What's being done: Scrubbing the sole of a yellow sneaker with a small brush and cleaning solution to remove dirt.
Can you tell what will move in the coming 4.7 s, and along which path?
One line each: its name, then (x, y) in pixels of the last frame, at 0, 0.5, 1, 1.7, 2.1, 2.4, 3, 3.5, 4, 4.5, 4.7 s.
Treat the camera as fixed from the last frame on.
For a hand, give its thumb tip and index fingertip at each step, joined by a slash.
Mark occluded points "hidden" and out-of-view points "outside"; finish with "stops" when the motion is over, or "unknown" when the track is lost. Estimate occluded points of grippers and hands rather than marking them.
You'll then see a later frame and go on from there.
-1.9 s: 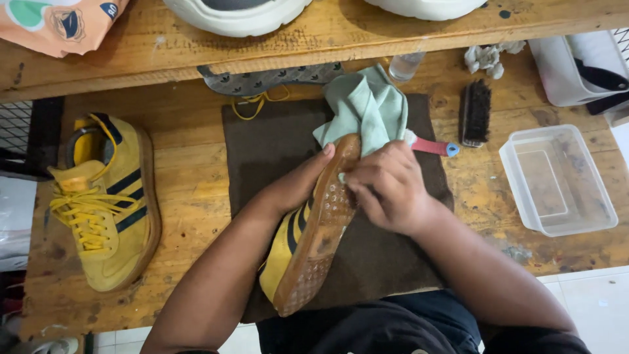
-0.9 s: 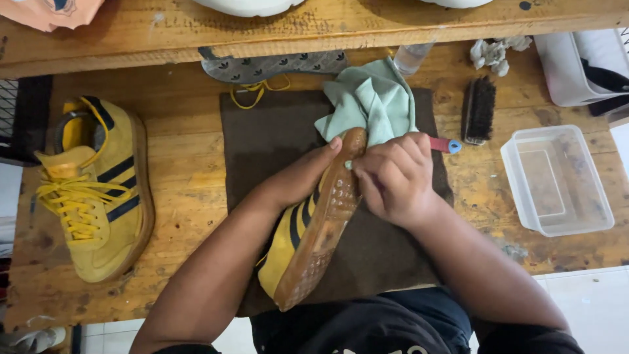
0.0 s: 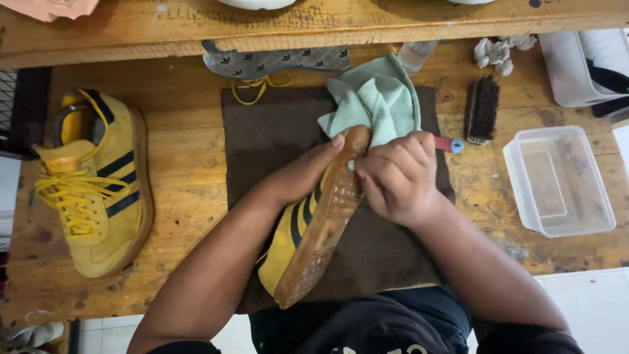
left hand: (353, 136)/(373, 145) (353, 138)/(374, 148) (343, 133)/(366, 147) (338, 133)/(359, 149) (338, 129)/(360, 150) (340, 128)/(361, 150) (341, 130)/(361, 150) (344, 133)/(365, 148) stops
right hand: (359, 173)/(361, 165) (361, 183)/(359, 172) (356, 185)/(357, 174) (355, 190)/(355, 181) (362, 174)/(364, 168) (361, 177)/(362, 167) (371, 168)/(373, 162) (366, 170)/(367, 162) (362, 170)/(362, 164) (362, 170)/(364, 163) (365, 173)/(367, 166)

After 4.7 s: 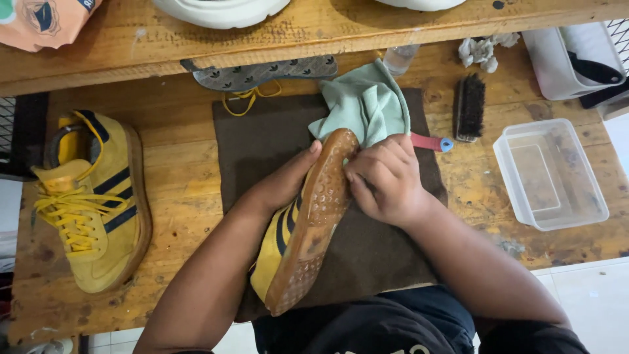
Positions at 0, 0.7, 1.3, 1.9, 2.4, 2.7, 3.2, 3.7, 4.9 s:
left hand: (328, 142)/(352, 153) (328, 141)/(352, 156) (328, 134)/(351, 157) (332, 147)/(355, 156) (338, 148)/(360, 154) stops
right hand: (351, 177)/(354, 170) (358, 158)/(359, 153) (361, 153)/(363, 150) (364, 143)/(367, 143) (353, 169)/(354, 163) (352, 173)/(353, 165) (355, 167)/(357, 163) (350, 173)/(352, 167) (349, 187)/(349, 179)

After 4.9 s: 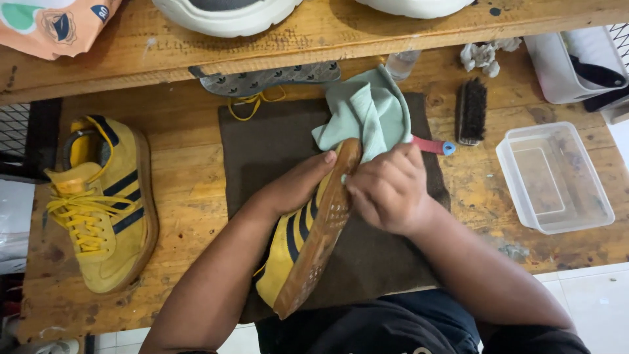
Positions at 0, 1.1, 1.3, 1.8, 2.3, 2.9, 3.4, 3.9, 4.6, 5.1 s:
mint green cloth: (367, 114) (362, 120) (359, 123) (360, 125) (361, 126) (361, 125) (360, 125) stops
left hand: (341, 151)/(359, 149) (334, 150)/(354, 151) (335, 151)/(357, 152) (334, 145)/(350, 143) (335, 147)/(357, 147) (330, 147)/(356, 151) stops
right hand: (350, 189)/(351, 182) (338, 213)/(336, 204) (338, 219)/(337, 208) (340, 210)/(340, 199) (342, 207)/(342, 198) (336, 214)/(337, 205) (333, 222)/(335, 211) (333, 224)/(336, 225) (328, 229)/(333, 223) (337, 226)/(344, 220)

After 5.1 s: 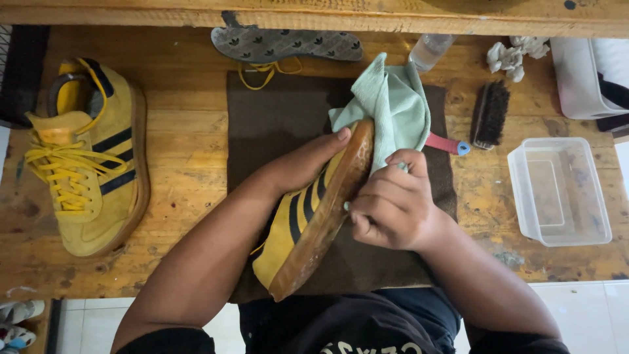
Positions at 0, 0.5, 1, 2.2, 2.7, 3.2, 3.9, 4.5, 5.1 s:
left hand: (349, 129)/(374, 140) (342, 125)/(366, 143) (349, 128)/(372, 140) (349, 131)/(373, 141) (349, 127)/(373, 141) (347, 126)/(368, 143) (351, 162)/(370, 136) (348, 152)/(371, 132) (343, 148)/(367, 132)
right hand: (352, 214)/(357, 209) (344, 208)/(347, 202) (352, 202)/(356, 199) (359, 201)/(362, 197) (370, 189)/(373, 183) (357, 202)/(357, 196) (361, 199)/(366, 200) (363, 194)/(365, 190) (355, 199)/(357, 197)

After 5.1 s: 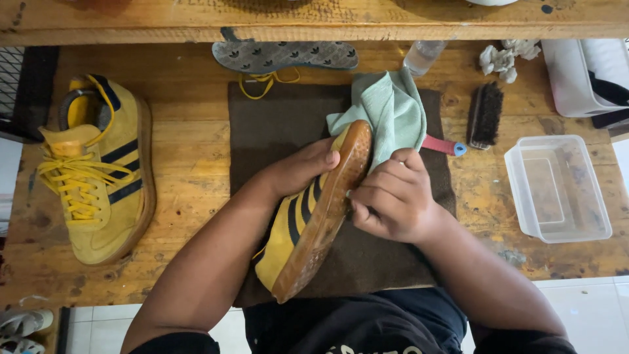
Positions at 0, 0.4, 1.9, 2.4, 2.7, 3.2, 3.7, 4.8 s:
left hand: (340, 152)/(363, 136) (339, 151)/(362, 138) (335, 151)/(359, 139) (333, 150)/(358, 137) (334, 151)/(359, 141) (327, 146)/(353, 149) (331, 146)/(356, 142) (336, 145)/(361, 139)
right hand: (352, 200)/(354, 198) (356, 202)/(359, 196) (351, 202)/(354, 199) (346, 209)/(349, 208) (350, 210)/(351, 205) (344, 216)/(345, 212) (347, 216)/(345, 215) (339, 222)/(341, 219)

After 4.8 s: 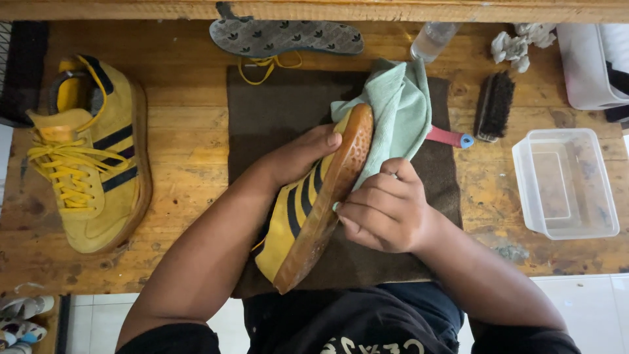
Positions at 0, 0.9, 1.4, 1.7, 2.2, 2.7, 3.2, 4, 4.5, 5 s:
left hand: (340, 135)/(366, 129) (336, 130)/(361, 138) (322, 122)/(353, 135) (321, 122)/(357, 143) (335, 127)/(363, 140) (326, 125)/(357, 140) (332, 133)/(359, 139) (332, 128)/(359, 139) (336, 133)/(361, 129) (336, 133)/(361, 130)
right hand: (343, 216)/(344, 213) (346, 202)/(356, 202) (350, 196)/(351, 193) (342, 206)/(350, 204) (348, 198)/(358, 197) (359, 190)/(363, 188) (350, 194)/(356, 192) (354, 185)/(358, 187) (352, 189)/(355, 188) (355, 196)/(354, 192)

